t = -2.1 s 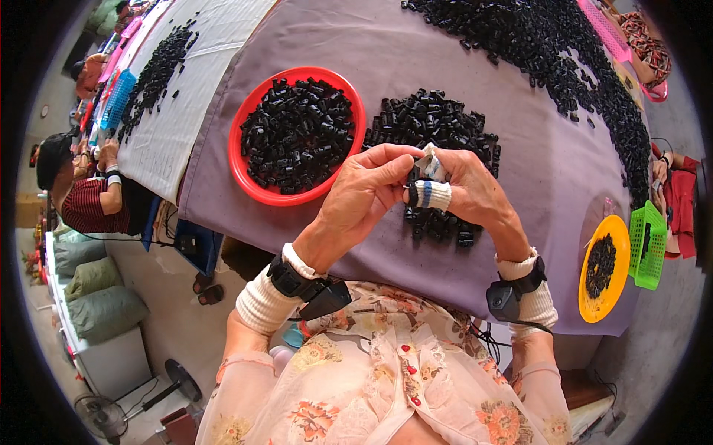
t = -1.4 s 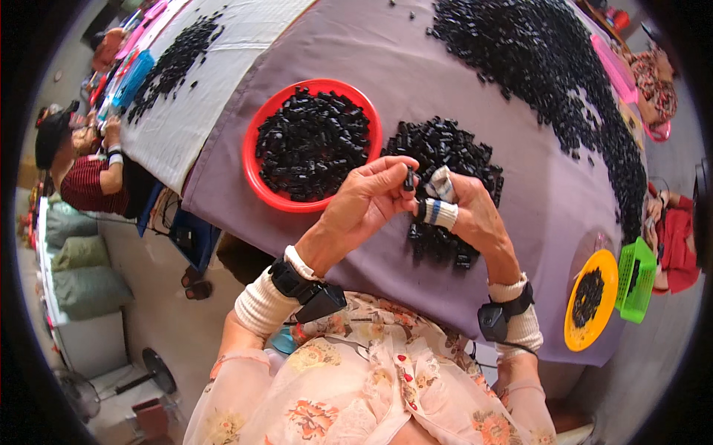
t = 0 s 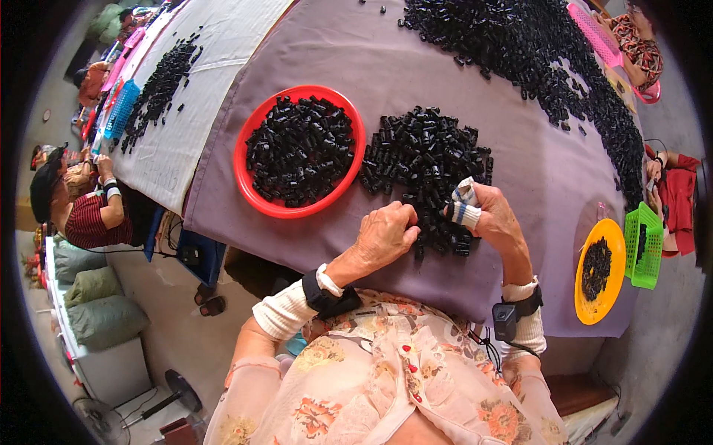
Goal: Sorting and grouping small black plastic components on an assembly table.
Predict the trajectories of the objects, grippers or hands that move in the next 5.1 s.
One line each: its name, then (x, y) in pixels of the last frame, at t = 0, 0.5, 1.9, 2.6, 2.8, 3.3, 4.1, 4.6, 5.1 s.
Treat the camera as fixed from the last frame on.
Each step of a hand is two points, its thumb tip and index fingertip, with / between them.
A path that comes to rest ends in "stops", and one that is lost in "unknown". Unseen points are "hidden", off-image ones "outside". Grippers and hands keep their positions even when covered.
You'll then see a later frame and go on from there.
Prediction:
left hand: (415, 228)/(409, 221) (404, 231)/(405, 220) (389, 163)/(397, 151) (384, 155)/(398, 148) (382, 148)/(398, 144) (386, 151)/(403, 145) (392, 154)/(409, 147) stops
right hand: (446, 209)/(457, 211) (433, 208)/(447, 208) (408, 182)/(419, 172) (415, 161)/(422, 159) (407, 175)/(419, 165) (402, 184)/(415, 174) (400, 186)/(414, 179) stops

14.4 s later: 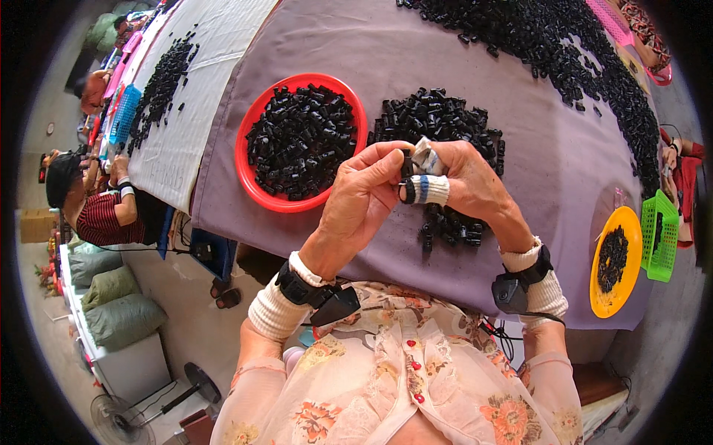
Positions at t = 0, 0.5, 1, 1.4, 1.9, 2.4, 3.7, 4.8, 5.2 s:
small black plastic component: hidden hidden hidden hidden (415, 190) (390, 162) (403, 170) (406, 157) (411, 162)
left hand: (392, 152)/(408, 146) (397, 162)/(407, 148) (328, 138)/(331, 124) (388, 178)/(388, 167) (407, 193)/(402, 186) (374, 166)/(374, 145) (384, 165)/(401, 159) (388, 146)/(405, 142) (395, 144)/(414, 137)
right hand: (404, 190)/(422, 182) (405, 188)/(419, 176) (425, 170)/(435, 161) (451, 162)/(459, 164) (443, 173)/(454, 179) (409, 174)/(416, 163) (414, 162)/(417, 152) (420, 176)/(433, 167) (409, 186)/(423, 174)

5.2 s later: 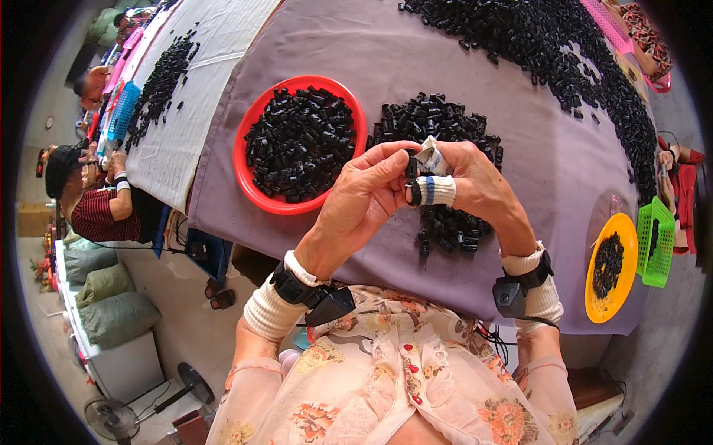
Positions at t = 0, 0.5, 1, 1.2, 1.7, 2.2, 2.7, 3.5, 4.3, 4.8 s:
left hand: (395, 149)/(414, 142) (398, 150)/(414, 145) (398, 150)/(413, 148) (400, 153)/(414, 151) (399, 155)/(411, 152) (393, 154)/(408, 145) (398, 157)/(409, 148) (393, 155)/(407, 151) (310, 120)/(308, 110) (417, 197)/(414, 188)
right hand: (409, 191)/(422, 179) (408, 193)/(422, 179) (405, 190)/(419, 179) (408, 189)/(420, 181) (406, 188)/(414, 183) (410, 185)/(421, 177) (406, 186)/(417, 176) (401, 193)/(417, 181) (453, 158)/(457, 163) (453, 172)/(461, 176)

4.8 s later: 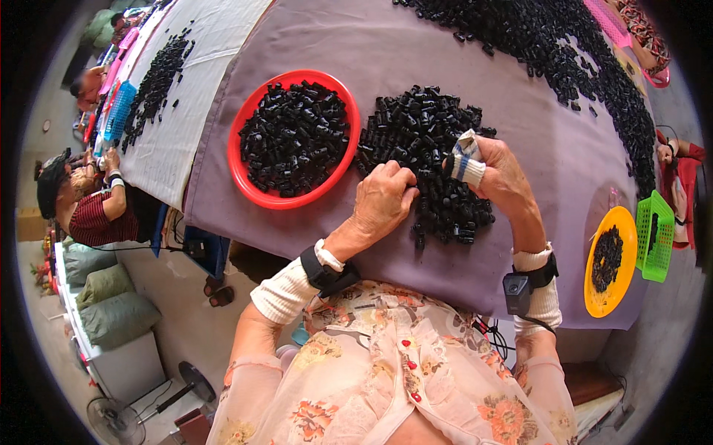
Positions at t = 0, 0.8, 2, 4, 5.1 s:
small black plastic component: hidden (402, 165) (419, 179) (409, 174) (404, 157)
left hand: (412, 189)/(409, 181) (404, 174)/(396, 151) (403, 169)/(415, 168) (395, 156)/(413, 153) (394, 156)/(407, 145)
right hand: (447, 164)/(456, 168) (417, 174)/(419, 159) (434, 180)/(429, 161) (407, 189)/(417, 182) (402, 184)/(415, 175)

